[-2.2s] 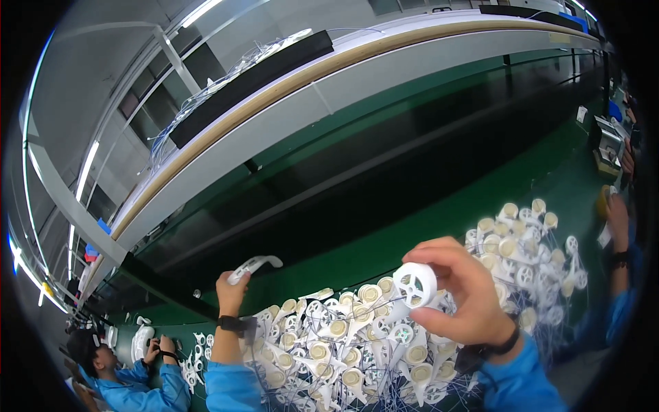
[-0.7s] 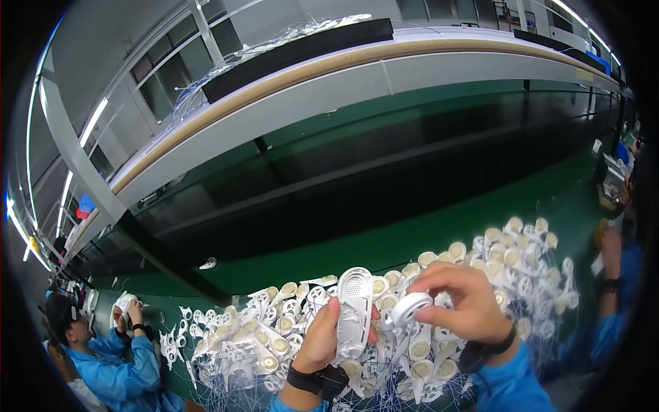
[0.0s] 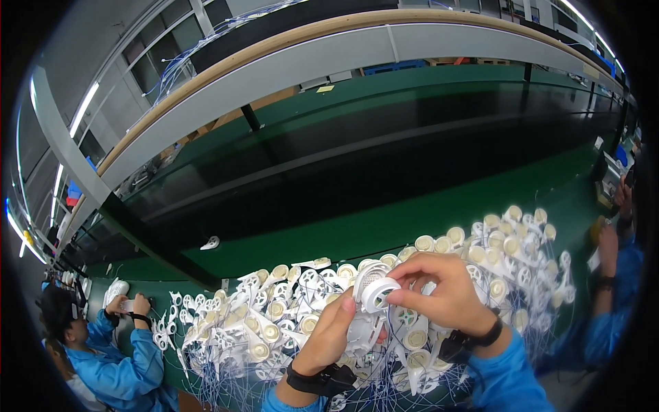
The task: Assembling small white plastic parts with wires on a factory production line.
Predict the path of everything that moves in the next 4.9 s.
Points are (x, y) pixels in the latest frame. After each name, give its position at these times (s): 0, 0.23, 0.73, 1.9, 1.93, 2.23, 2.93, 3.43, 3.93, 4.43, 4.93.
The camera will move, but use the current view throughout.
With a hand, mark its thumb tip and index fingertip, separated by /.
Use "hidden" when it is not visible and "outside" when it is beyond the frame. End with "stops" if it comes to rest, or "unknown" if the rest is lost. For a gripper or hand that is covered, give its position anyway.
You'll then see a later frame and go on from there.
white round speaker part with wire: (379, 294) (377, 291) (379, 286) (398, 289) (399, 289) (400, 296) (451, 295) (531, 200) (568, 174) stops
long curved white plastic shell: (364, 314) (364, 315) (367, 312) (381, 311) (381, 311) (380, 312) (419, 313) (506, 238) (556, 162) stops
left hand: (347, 291)/(376, 288) (348, 292)/(377, 290) (349, 293)/(377, 290) (389, 322)/(383, 298) (390, 323)/(383, 298) (389, 326)/(382, 302) (374, 331)/(370, 313) (343, 316)/(324, 272) (350, 307)/(347, 288) (355, 310)/(354, 297) (358, 313)/(357, 297)
right hand: (390, 301)/(389, 276) (389, 296)/(388, 278) (387, 292)/(390, 274) (383, 300)/(384, 274) (383, 300)/(384, 274) (377, 315)/(377, 289) (364, 313)/(368, 289) (446, 195)/(429, 209) (430, 207)/(414, 198) (408, 263)/(422, 260) (425, 223)/(417, 215)

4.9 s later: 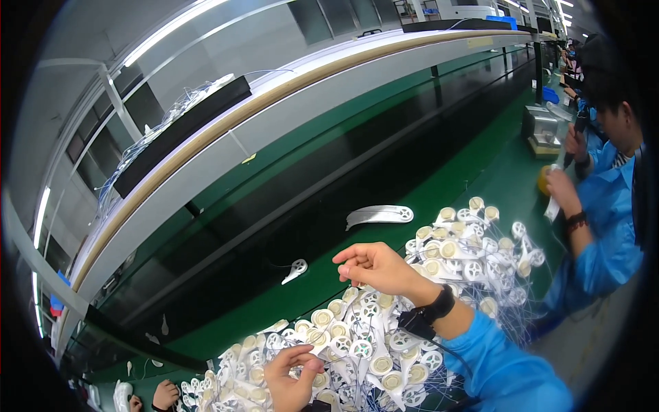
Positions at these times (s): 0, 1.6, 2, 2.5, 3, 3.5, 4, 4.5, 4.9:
white round speaker part with wire: (298, 269) (343, 265) (331, 275) (357, 334) hidden hidden hidden hidden hidden
white round speaker part with wire: hidden (140, 336) (140, 336) (140, 336) (140, 336) (140, 336) (140, 336) (223, 275) (241, 272)
left hand: (314, 360)/(309, 347) (329, 272)/(327, 272) (310, 265)/(312, 269) (322, 315)/(324, 314) (185, 379)/(178, 378) outside (216, 343)/(208, 340) (249, 293)/(243, 278) (251, 291)/(248, 274)
right hand: (342, 269)/(336, 263) (359, 270)/(352, 260) (350, 271)/(344, 261) (347, 315)/(331, 302) (340, 315)/(329, 300) (340, 320)/(329, 304) stops

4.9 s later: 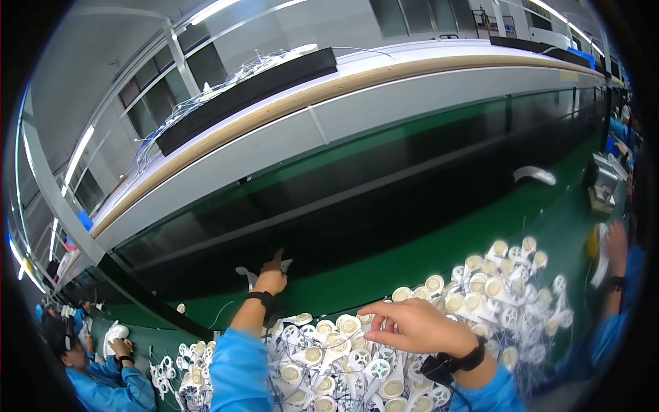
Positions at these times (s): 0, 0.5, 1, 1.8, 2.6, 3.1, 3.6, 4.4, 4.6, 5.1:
white round speaker part with wire: (284, 267) (360, 345) (368, 320) (388, 350) outside outside outside outside outside outside
long curved white plastic shell: (249, 277) (249, 277) (289, 293) (253, 260) (287, 362) (312, 379) (310, 385) (312, 402) (311, 405) (307, 410)
left hand: (282, 273)/(283, 256) (351, 333)/(349, 291) (281, 281)/(291, 269) (270, 277)/(250, 266) (301, 374)/(291, 345) (318, 388)/(309, 353) (330, 389)/(316, 356) (337, 397)/(327, 367) (338, 400)/(328, 371) (336, 401)/(328, 377)
right hand: (367, 337)/(364, 315) (366, 333)/(364, 316) (368, 322)/(372, 299) (372, 335)/(371, 314) (349, 388)/(335, 373) (343, 363)/(338, 345) (340, 365)/(336, 347) (339, 381)/(334, 354) (340, 386)/(336, 357) (339, 387)/(336, 361)

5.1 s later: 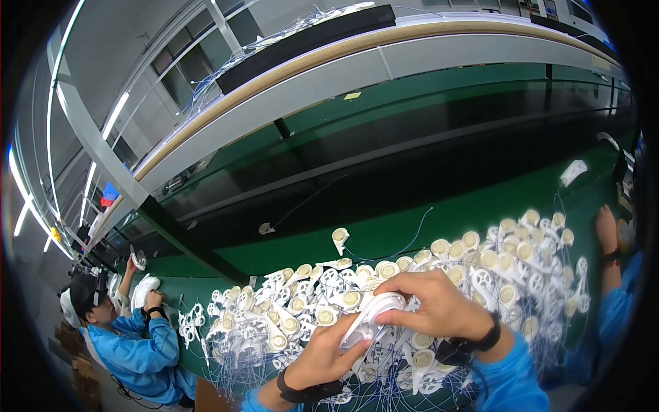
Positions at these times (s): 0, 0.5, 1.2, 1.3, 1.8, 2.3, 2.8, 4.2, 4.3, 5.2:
white round speaker part with wire: (387, 306) (392, 305) (399, 296) (411, 276) (493, 323) stops
long curved white plastic shell: (364, 323) (371, 323) (380, 320) (383, 311) (451, 165) stops
white round speaker part with wire: (340, 237) (340, 237) (340, 237) (340, 237) (340, 237) (410, 216) (421, 218) (288, 373) (288, 377) hidden
white round speaker part with wire: (266, 229) (266, 229) (266, 229) (266, 229) (266, 229) (266, 229) (325, 199) (151, 389) (154, 390) hidden
left hand: (371, 343)/(367, 316) (381, 338)/(374, 315) (378, 345)/(374, 306) (365, 346)/(363, 295) (324, 307)/(318, 282) (320, 243)/(313, 230) (341, 224)/(346, 212) (223, 357)/(213, 348) (224, 359)/(214, 351) (301, 384)/(295, 378)
right hand: (379, 322)/(379, 296) (371, 323)/(372, 300) (374, 303)/(376, 299) (384, 283)/(385, 285) (453, 205)/(442, 207) (412, 231)/(417, 220) (434, 231)/(429, 216) (310, 367)/(302, 346) (319, 372)/(310, 352) (363, 407)/(357, 400)

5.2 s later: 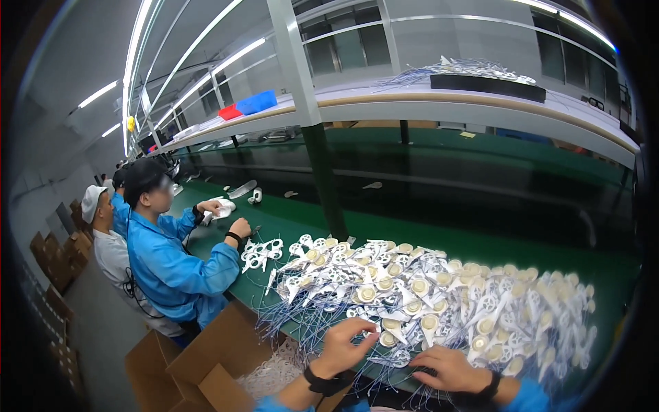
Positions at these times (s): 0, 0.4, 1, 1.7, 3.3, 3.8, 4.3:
left hand: (377, 335)/(373, 328) (468, 366)/(478, 345) (473, 366)/(477, 350) (451, 376)/(459, 355) (450, 373)/(459, 351) (451, 372)/(460, 352) (458, 369)/(467, 346)
right hand: (415, 376)/(413, 367) (445, 360)/(442, 353) (409, 362)/(408, 356) (430, 374)/(430, 364) (426, 370)/(427, 362) (426, 371)/(427, 362) (435, 373)/(437, 362)

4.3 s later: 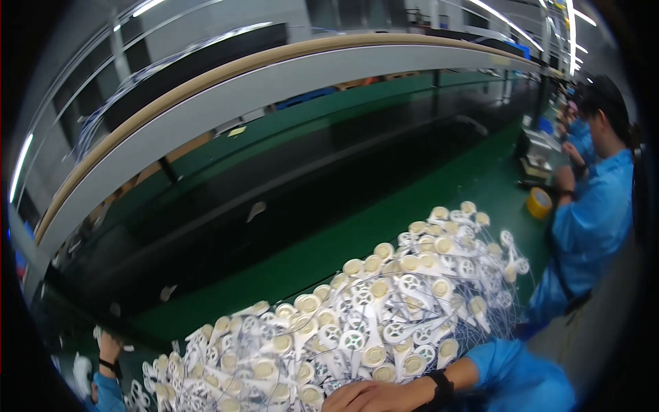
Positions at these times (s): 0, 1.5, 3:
left hand: (385, 410)/(370, 387) outside/(161, 408) (384, 385)/(384, 374)
right hand: outside (253, 229)/(246, 219) outside

